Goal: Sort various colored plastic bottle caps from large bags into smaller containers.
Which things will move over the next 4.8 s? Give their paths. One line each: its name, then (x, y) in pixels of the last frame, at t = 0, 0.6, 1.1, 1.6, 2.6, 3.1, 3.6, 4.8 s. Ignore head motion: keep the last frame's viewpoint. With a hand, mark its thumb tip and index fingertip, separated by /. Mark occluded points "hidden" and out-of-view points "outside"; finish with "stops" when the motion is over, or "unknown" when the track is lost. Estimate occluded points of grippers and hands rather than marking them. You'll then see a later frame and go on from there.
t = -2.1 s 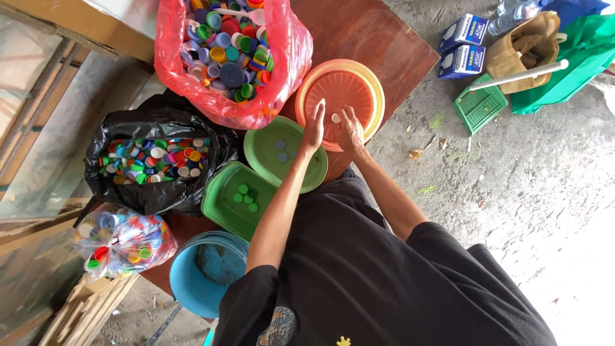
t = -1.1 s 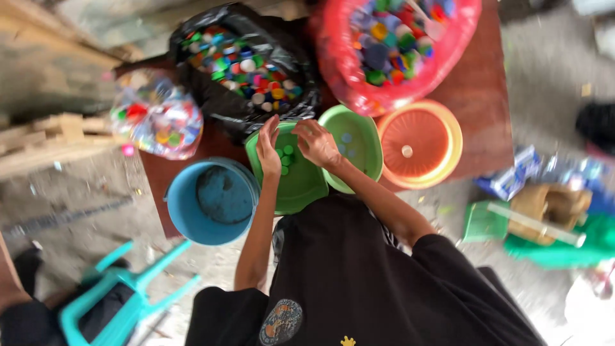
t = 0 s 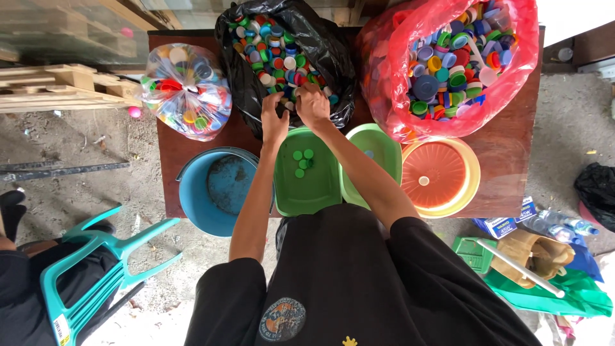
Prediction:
white cap with blue print: hidden (319, 108) (377, 161) (411, 181) stops
white bottle cap: (290, 63) (290, 63) (290, 63) (290, 63) (290, 63) (290, 63) hidden (300, 113)
left hand: (288, 111)/(282, 93) (327, 121)/(325, 108) (400, 170)/(400, 164) (438, 186)/(439, 182) (341, 150)/(349, 147) (304, 113)/(306, 106) (301, 69)/(295, 58) (302, 123)/(298, 111)
right hand: (298, 97)/(298, 95) (329, 120)/(329, 114) (402, 182)/(412, 169) (439, 199)/(449, 191) (377, 168)/(378, 164) (314, 124)/(311, 119) (307, 109)/(303, 105) (304, 126)/(306, 111)

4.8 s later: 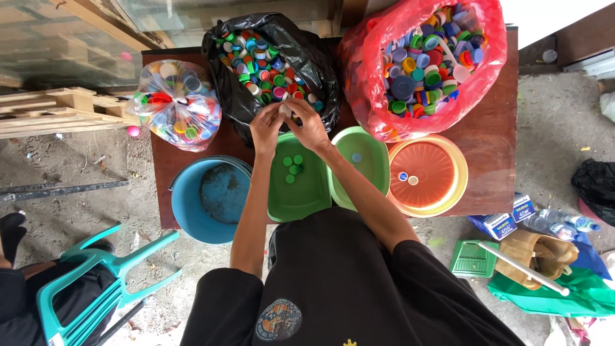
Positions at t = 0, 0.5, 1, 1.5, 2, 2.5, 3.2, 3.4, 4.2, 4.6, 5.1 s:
white bottle cap: (285, 111) (299, 119) (318, 124) (330, 129) (321, 137) (362, 154) (412, 174) (410, 167) stops
left hand: (284, 115)/(279, 104) (293, 122)/(292, 111) (316, 128)/(317, 118) (340, 158)/(327, 125) (324, 150)/(324, 133) (346, 148)/(349, 141) (436, 193)/(437, 172) (444, 196)/(437, 163) (414, 202)/(414, 162) (315, 163)/(305, 140) (286, 137)/(267, 118)
right hand: (285, 117)/(285, 100) (295, 131)/(297, 110) (317, 138)/(323, 120) (331, 139)/(338, 128) (332, 136)/(326, 133) (353, 150)/(354, 145) (435, 189)/(447, 180) (439, 183)/(452, 179) (416, 179)/(423, 176) (330, 156)/(330, 152) (291, 128)/(287, 118)

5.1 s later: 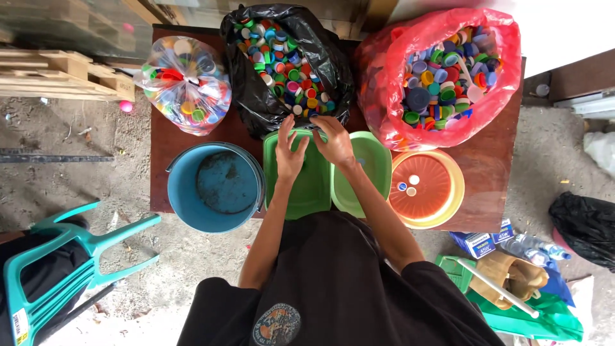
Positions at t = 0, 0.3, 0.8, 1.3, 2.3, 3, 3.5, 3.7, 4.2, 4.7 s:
off-white bottle cap: (324, 97) (324, 98) (325, 100) (314, 118) (350, 147) (381, 172) (400, 187) (407, 193) (409, 188) (402, 178)
left hand: (307, 137)/(290, 115) (298, 123)/(280, 103) (303, 113)/(287, 93) (314, 130)/(303, 107) (359, 166)/(358, 142) (406, 187)/(412, 168) (433, 202)/(436, 193) (423, 187)/(428, 184) (439, 191)/(438, 187) (374, 151)/(387, 148)
right hand: (315, 129)/(313, 118) (315, 103)/(312, 89) (316, 94)/(316, 82) (307, 120)/(310, 102) (354, 161)/(361, 146) (403, 182)/(415, 174) (434, 209)/(446, 205) (429, 204)/(441, 201) (429, 200)/(443, 193) (391, 165)/(395, 156)

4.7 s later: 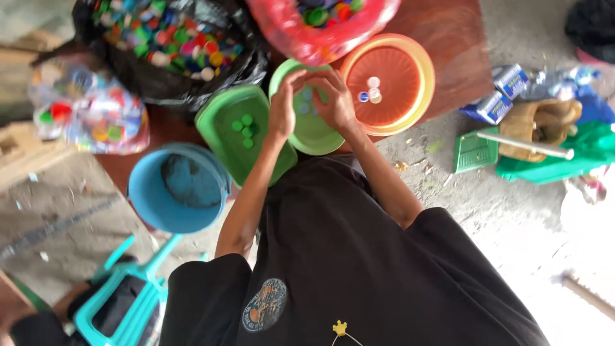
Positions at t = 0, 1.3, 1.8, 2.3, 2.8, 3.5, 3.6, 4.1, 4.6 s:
white bottle cap: (207, 73) (207, 73) (207, 73) (206, 70) (204, 67) (222, 65) (225, 68) (263, 83) (336, 95)
left hand: (287, 84)/(305, 73) (151, 76)/(152, 62) (155, 85)/(157, 70) (149, 92)/(154, 76) (159, 94)/(166, 78) (204, 78)/(197, 66) (208, 80)/(200, 69) (246, 89)/(248, 80) (330, 96)/(331, 92)
right hand: (316, 89)/(311, 77) (188, 58)/(165, 44) (184, 73)/(169, 62) (182, 78)/(176, 68) (184, 78)/(174, 68) (206, 66)/(205, 66) (212, 70)/(209, 68) (253, 99)/(251, 80) (333, 104)/(337, 88)

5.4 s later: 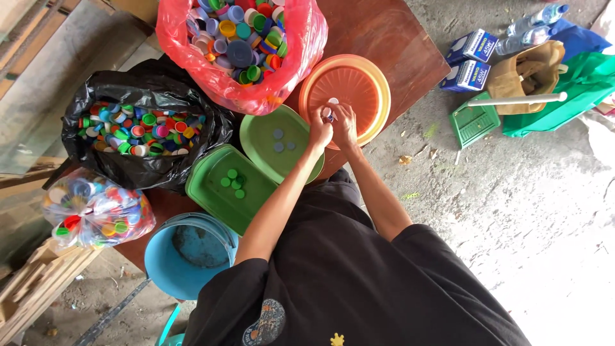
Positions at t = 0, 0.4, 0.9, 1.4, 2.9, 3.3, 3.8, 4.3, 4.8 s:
white bottle cap: hidden hidden (173, 157) (173, 157) (166, 156) (172, 155) (236, 133) (280, 123) (320, 115)
left hand: (327, 122)/(326, 105) (295, 128)/(292, 113) (191, 170)/(177, 162) (154, 168)/(139, 156) (161, 177)/(149, 169) (161, 167)/(151, 158) (227, 138)/(226, 129) (286, 125)/(286, 117) (327, 114)/(312, 95)
right hand: (326, 118)/(328, 103) (310, 119)/(311, 109) (207, 171)/(195, 167) (159, 165)/(145, 164) (156, 167)/(151, 162) (161, 163)/(155, 154) (227, 147)/(223, 131) (286, 132)/(282, 119) (320, 115)/(320, 105)

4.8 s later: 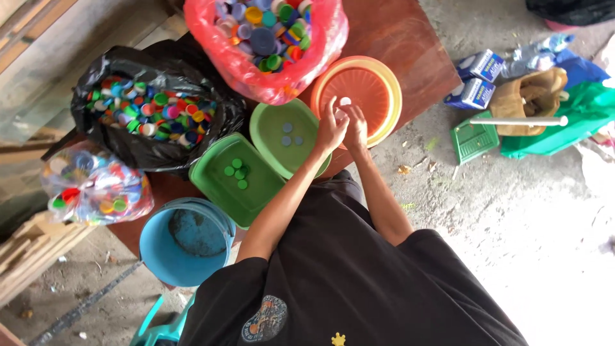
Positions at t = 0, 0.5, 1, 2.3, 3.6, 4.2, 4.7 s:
white bottle cap: (339, 115) (336, 121) (332, 126) stops
white bottle cap: hidden hidden hidden hidden (157, 154) (173, 146) (180, 147)
white bottle cap: hidden hidden hidden hidden (152, 158) (165, 156) (166, 160)
left hand: (348, 115)/(335, 95) (328, 123)/(318, 104) (206, 156)/(190, 146) (147, 149)/(128, 146) (158, 162)/(152, 152) (167, 162)/(157, 150) (173, 163)/(162, 149)
right hand: (341, 116)/(343, 105) (335, 119)/(339, 112) (222, 155)/(219, 152) (140, 147)/(136, 140) (160, 163)/(143, 152) (178, 152)/(165, 138) (184, 155)/(174, 142)

